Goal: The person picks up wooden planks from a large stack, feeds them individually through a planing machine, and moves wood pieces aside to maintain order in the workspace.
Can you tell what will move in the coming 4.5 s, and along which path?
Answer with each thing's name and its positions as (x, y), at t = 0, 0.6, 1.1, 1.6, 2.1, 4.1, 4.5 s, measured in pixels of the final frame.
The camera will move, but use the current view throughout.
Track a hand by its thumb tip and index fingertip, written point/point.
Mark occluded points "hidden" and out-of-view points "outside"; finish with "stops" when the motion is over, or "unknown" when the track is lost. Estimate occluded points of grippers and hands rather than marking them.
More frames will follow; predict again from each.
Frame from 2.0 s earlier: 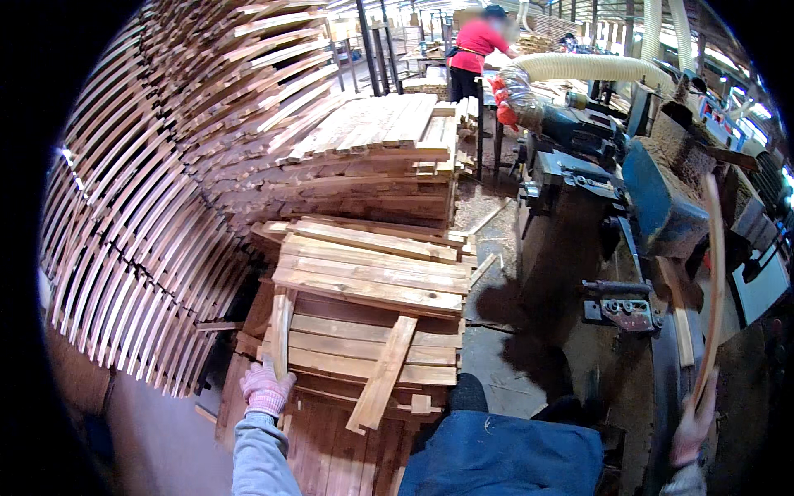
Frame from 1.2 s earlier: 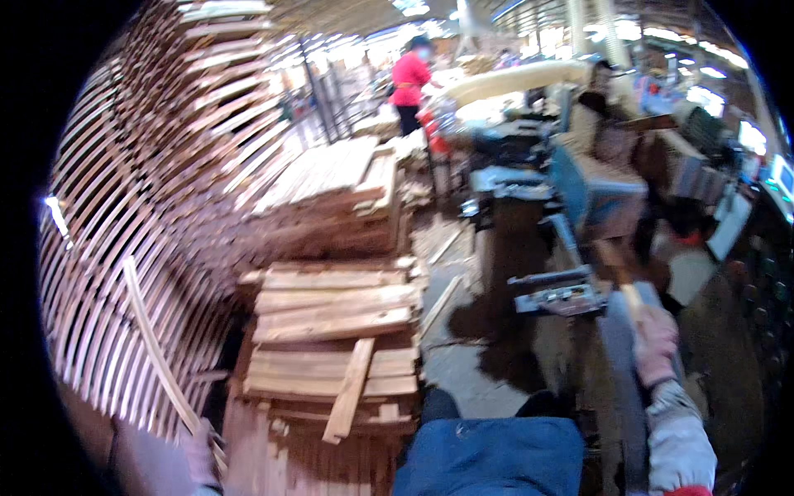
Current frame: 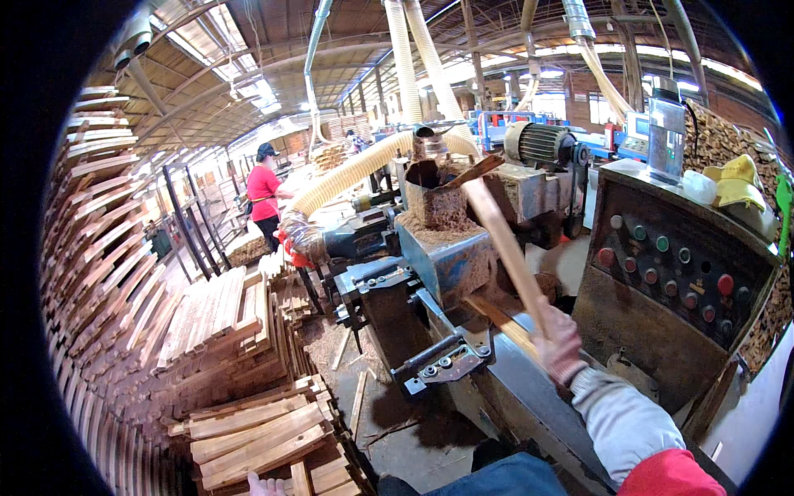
curved wooden slat: (506, 326) (475, 307) hidden hidden hidden hidden hidden
curved wooden slat: (511, 258) (557, 381) (512, 340) (512, 340) hidden hidden hidden
curved wooden slat: hidden hidden (366, 424) (571, 401) (505, 334) hidden hidden
curved wooden slat: hidden hidden (366, 424) (593, 395) (502, 265) hidden hidden
curved wooden slat: hidden hidden hidden hidden hidden (507, 328) (482, 306)
curved wooden slat: hidden hidden hidden hidden hidden (499, 283) (559, 387)
left hand: (243, 482)/(251, 477) (252, 464)/(260, 464) (377, 428)/(374, 426) (435, 448)/(434, 441) (265, 470)/(271, 473) (254, 445)/(262, 450) (248, 436)/(254, 442)
right hand: (527, 343)/(539, 307) (607, 450)/(605, 429) (502, 393)/(495, 370) (628, 478)/(642, 440) (548, 356)/(557, 324) (543, 358)/(547, 330) (625, 448)/(621, 427)

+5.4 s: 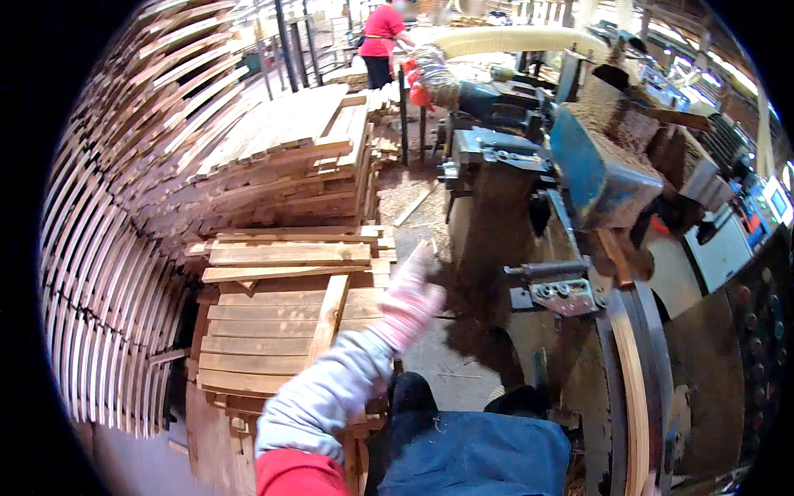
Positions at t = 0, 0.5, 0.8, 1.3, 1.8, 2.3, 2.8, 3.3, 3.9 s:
pair of curved wooden slats: (634, 384) (688, 237) (632, 290) (636, 333) (620, 299) hidden hidden hidden hidden
pair of curved wooden slats: (289, 257) (289, 260) (296, 297) (308, 310) (562, 281) (698, 364) (651, 265) (646, 372) (598, 257)
curved wooden slat with knot: hidden hidden hidden hidden (216, 288) (230, 278) (282, 286) (460, 375) (460, 375)
left hand: (438, 286)/(433, 247) (296, 265)/(301, 246) (313, 296)/(318, 281) (346, 304)/(350, 289) (597, 355)/(614, 343) (237, 272)/(220, 288) (311, 298)/(318, 304) (296, 262)/(301, 225) (295, 270)/(285, 233)
right hand: outside/(653, 471) (666, 357)/(687, 336) (642, 406)/(659, 380) (646, 433)/(655, 409) (600, 433)/(627, 376) (657, 471)/(685, 451) (647, 374)/(668, 345) (646, 473)/(660, 448) (413, 383)/(413, 343)

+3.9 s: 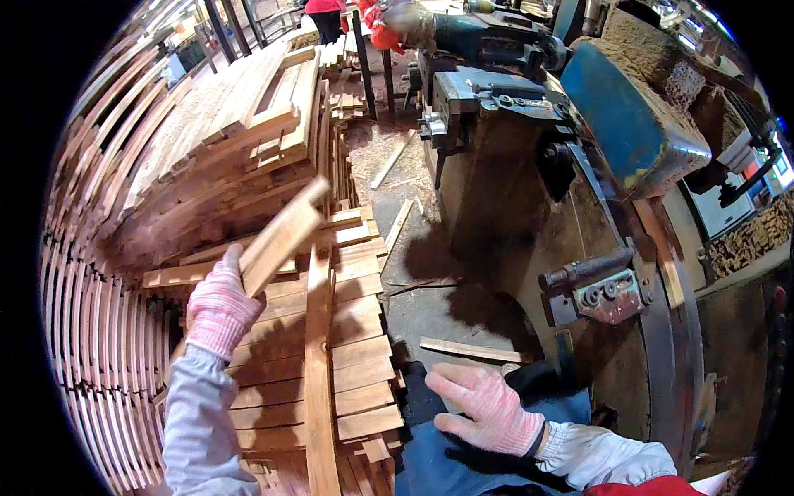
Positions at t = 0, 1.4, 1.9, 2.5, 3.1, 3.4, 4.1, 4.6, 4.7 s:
pair of curved wooden slats: (261, 263) (672, 386) (706, 245) (680, 410) (688, 301) hidden hidden hidden hidden
long wooden slat: (318, 366) (318, 366) (314, 341) (308, 327) (552, 382) (686, 360) (715, 218) (680, 402) (678, 352)
bunch of curved wooden slats: (211, 273) (211, 273) (211, 273) (211, 273) (211, 273) (211, 273) (220, 269) (299, 427) (296, 429)
left hand: (263, 296)/(241, 248) (517, 380)/(511, 334) (331, 381)/(296, 350) (313, 373)/(285, 341) (559, 376)/(519, 332) (574, 366)/(555, 314) (231, 276)/(228, 261) (316, 437)/(303, 398) (306, 433)/(300, 402)
right hand: (440, 424)/(433, 376) (649, 485)/(682, 451) (676, 341)/(700, 311) (655, 493)/(674, 474) (627, 398)/(651, 344) (656, 478)/(681, 440) (698, 330)/(715, 303) (665, 475)/(678, 458) (677, 442)/(688, 420)

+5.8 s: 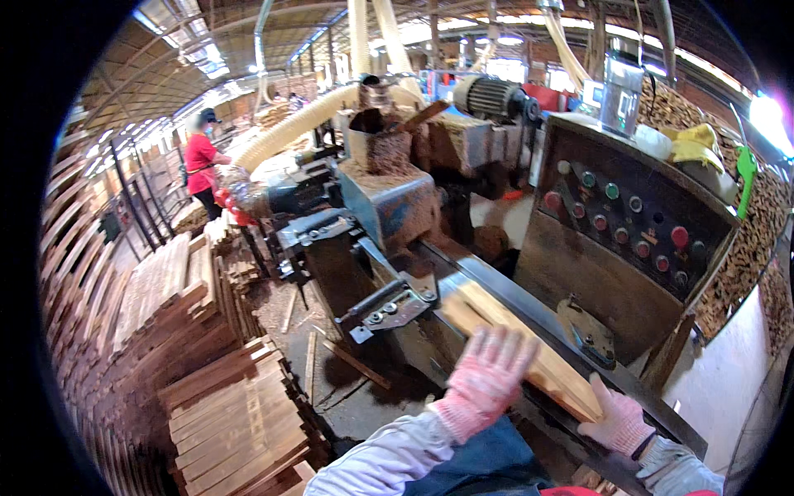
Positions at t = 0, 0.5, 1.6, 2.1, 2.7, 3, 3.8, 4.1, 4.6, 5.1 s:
bunch of curved wooden slats: (527, 353) (488, 213) (446, 210) (523, 334) (511, 294) (428, 170) (479, 306) (444, 255) (417, 260) hidden
pair of curved wooden slats: hidden hidden hidden hidden hidden (261, 490) (286, 440) (295, 379) (519, 325) (432, 231)
left hand: (513, 380)/(529, 339) (249, 486)/(236, 491) (238, 463)/(244, 464) (228, 484)/(236, 482) outside (272, 489)/(255, 484) (286, 441)/(293, 444) (311, 384)/(313, 380) (469, 348)/(464, 344) (273, 462)/(277, 471)
right hand: (585, 433)/(600, 375) (502, 309)/(534, 265) (477, 293)/(494, 251) (571, 410)/(572, 378) (560, 377)/(569, 329) (455, 255)/(466, 241) (539, 357)/(535, 341) (472, 282)/(463, 270) (584, 402)/(588, 370) (490, 298)/(490, 275)

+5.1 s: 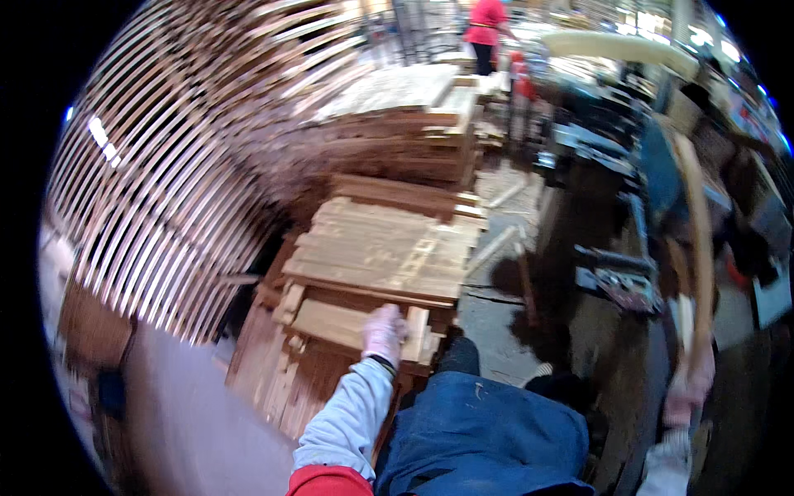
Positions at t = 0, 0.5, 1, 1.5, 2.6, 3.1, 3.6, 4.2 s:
pair of curved wooden slats: (701, 248) (661, 409) (691, 295) hidden hidden hidden hidden hidden
curved wooden slat: hidden hidden hidden (698, 446) (694, 378) (693, 304) (693, 304) hidden
pair of curved wooden slats: hidden hidden hidden hidden hidden (520, 290) (684, 413) (686, 280)
left hand: (399, 303)/(394, 312) (530, 260)/(521, 250) (560, 275)/(557, 266) (588, 315)/(592, 314) (365, 289)/(364, 275) (528, 292)/(518, 287) (512, 333)/(509, 335) (376, 247)/(374, 256)
right hand: (688, 352)/(705, 334) outside/(634, 484) (657, 342)/(667, 329) outside outside/(660, 481) (607, 394)/(631, 352) outside (659, 394)/(691, 372)

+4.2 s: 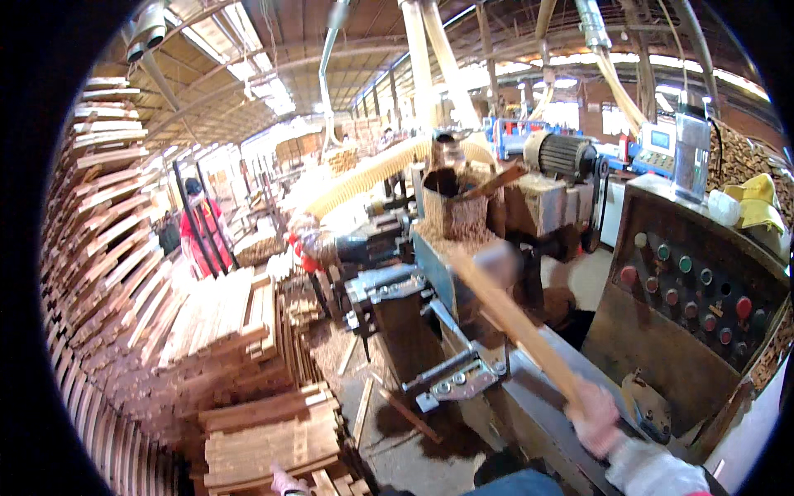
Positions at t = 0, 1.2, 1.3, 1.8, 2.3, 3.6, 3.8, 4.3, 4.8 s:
pair of curved wooden slats: (521, 329) (504, 329) hidden hidden hidden hidden hidden hidden hidden
pair of curved wooden slats: hidden (601, 425) (617, 399) (540, 311) (587, 389) hidden hidden hidden hidden
pair of curved wooden slats: hidden (283, 459) (283, 459) (283, 459) (282, 456) (553, 274) (545, 306) (583, 397) (515, 361)
curved wooden slat: hidden hidden hidden hidden hidden (287, 442) (287, 442) (281, 454) (403, 423)
left hand: (273, 459)/(277, 466) (408, 455)/(381, 436) (356, 483)/(323, 467) (343, 484)/(310, 477) (278, 448)/(288, 457) (288, 464)/(292, 470) (281, 443)/(286, 448) (270, 446)/(278, 446) (424, 426)/(432, 429)
right hand: (570, 412)/(580, 379) (650, 489)/(653, 458) (651, 475)/(661, 444) (592, 402)/(596, 368) (642, 460)/(635, 441) (605, 380)/(610, 353) (603, 396)/(606, 368) (649, 474)/(644, 453) (533, 455)/(523, 418)

